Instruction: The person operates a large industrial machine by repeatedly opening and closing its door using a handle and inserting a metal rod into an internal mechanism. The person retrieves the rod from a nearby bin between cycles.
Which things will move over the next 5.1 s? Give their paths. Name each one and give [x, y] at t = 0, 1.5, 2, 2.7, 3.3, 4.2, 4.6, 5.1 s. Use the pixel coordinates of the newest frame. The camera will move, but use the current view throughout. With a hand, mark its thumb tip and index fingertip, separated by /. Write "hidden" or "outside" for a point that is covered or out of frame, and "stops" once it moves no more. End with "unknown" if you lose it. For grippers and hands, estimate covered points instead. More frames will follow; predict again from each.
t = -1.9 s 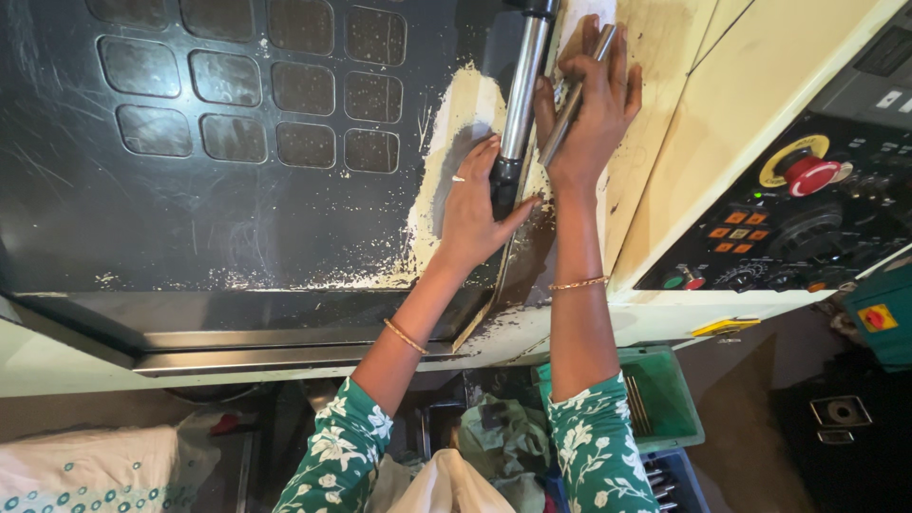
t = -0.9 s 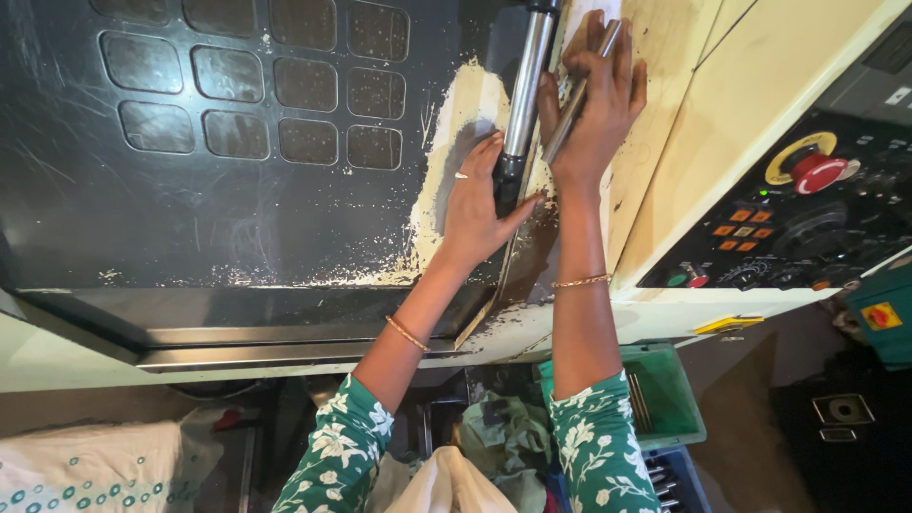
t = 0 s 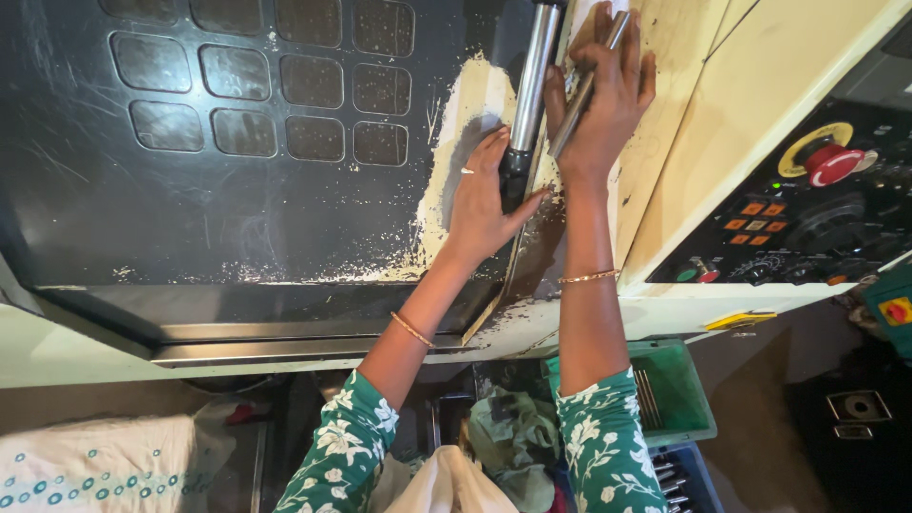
dark sliding machine door with handle: [285, 164] [285, 164] [285, 164] [283, 162] [279, 164] [238, 164] [206, 164] [153, 170]
steel rod: [589, 86] [589, 85] [589, 84] [595, 76] [600, 75] [598, 74] [600, 77] [613, 82]
left hand: [546, 192]/[505, 134] [543, 193]/[506, 134] [540, 190]/[505, 132] [540, 164]/[516, 126] [541, 162]/[524, 122] [485, 154]/[461, 113] [380, 147]/[340, 104] [225, 133]/[173, 101]
right hand: [555, 68]/[580, 61] [555, 68]/[580, 63] [555, 66]/[580, 59] [565, 63]/[586, 54] [584, 51]/[588, 53] [583, 50]/[585, 47] [588, 58]/[586, 50] [600, 62]/[603, 54]

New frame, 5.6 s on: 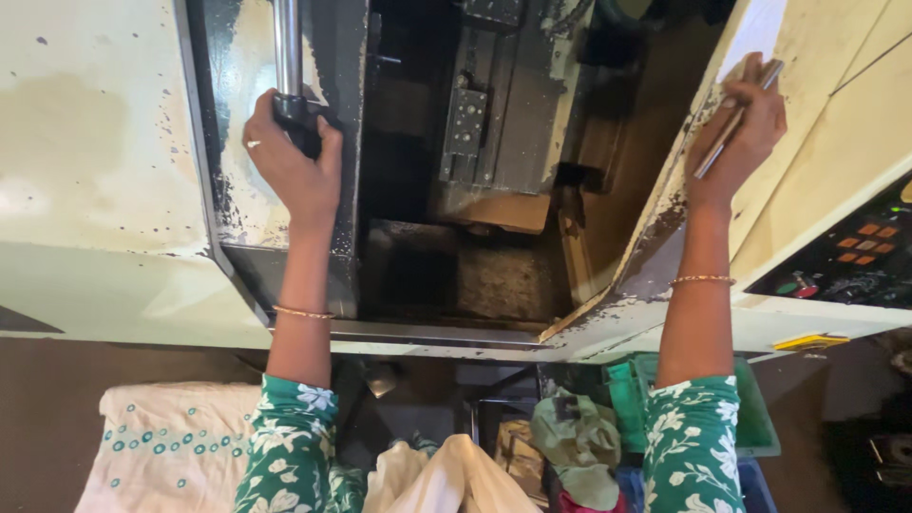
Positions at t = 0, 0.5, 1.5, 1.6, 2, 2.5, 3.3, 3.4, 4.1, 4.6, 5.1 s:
dark sliding machine door with handle: [285, 160] [299, 160] [268, 129] [263, 136] [270, 139] [278, 127] [278, 126] [277, 128] [281, 115] [271, 111] [265, 116]
steel rod: [737, 120] [665, 212] [405, 118] [397, 100] [410, 124] [385, 97] [417, 101] [416, 96] [426, 91] [428, 84] [430, 76]
steel rod: hidden hidden [389, 72] [389, 72] [389, 72] [390, 71] [413, 75] [413, 75] [440, 72] [422, 85] [407, 77]
left hand: [322, 122]/[271, 92] [329, 118]/[277, 97] [229, 102]/[203, 81] [234, 112]/[208, 88] [238, 114]/[209, 82] [248, 121]/[217, 89] [248, 117]/[215, 89] [252, 118]/[217, 89] [254, 117]/[217, 87] [239, 120]/[209, 91] [242, 132]/[207, 103]
right hand: [735, 93]/[728, 86] [656, 185]/[659, 146] [390, 89]/[392, 93] [384, 86]/[386, 89] [392, 117]/[407, 87] [381, 46]/[375, 52] [436, 34]/[428, 36] [434, 34]/[417, 37] [440, 28]/[423, 27] [430, 43]/[417, 45] [407, 43]/[397, 48]

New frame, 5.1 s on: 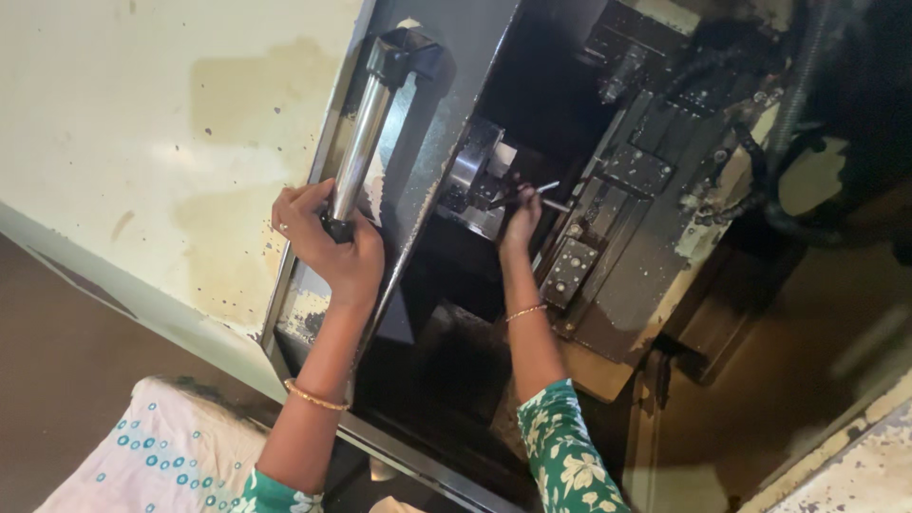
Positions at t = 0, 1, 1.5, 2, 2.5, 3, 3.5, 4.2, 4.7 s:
dark sliding machine door with handle: [382, 191] [352, 202] [352, 195] [359, 194] [360, 197] [376, 194] [385, 208] [344, 219] hidden
steel rod: [547, 201] [517, 196] [502, 190] [501, 188] [502, 185] [502, 186] [503, 189] hidden hidden
steel rod: [524, 195] [533, 210] [505, 212] [506, 213] [522, 205] [531, 191] [442, 383] outside outside
left hand: [348, 214]/[328, 186] [316, 199]/[302, 180] [313, 194]/[299, 182] [324, 196]/[307, 186] [326, 194]/[306, 177] [341, 203]/[323, 181] [368, 200]/[340, 169] [359, 167]/[333, 156] unknown
right hand: [537, 165]/[526, 167] [535, 190]/[536, 181] [498, 198]/[492, 190] [498, 201]/[496, 193] [516, 187]/[513, 185] [514, 162]/[522, 159] [442, 348]/[437, 338] outside outside

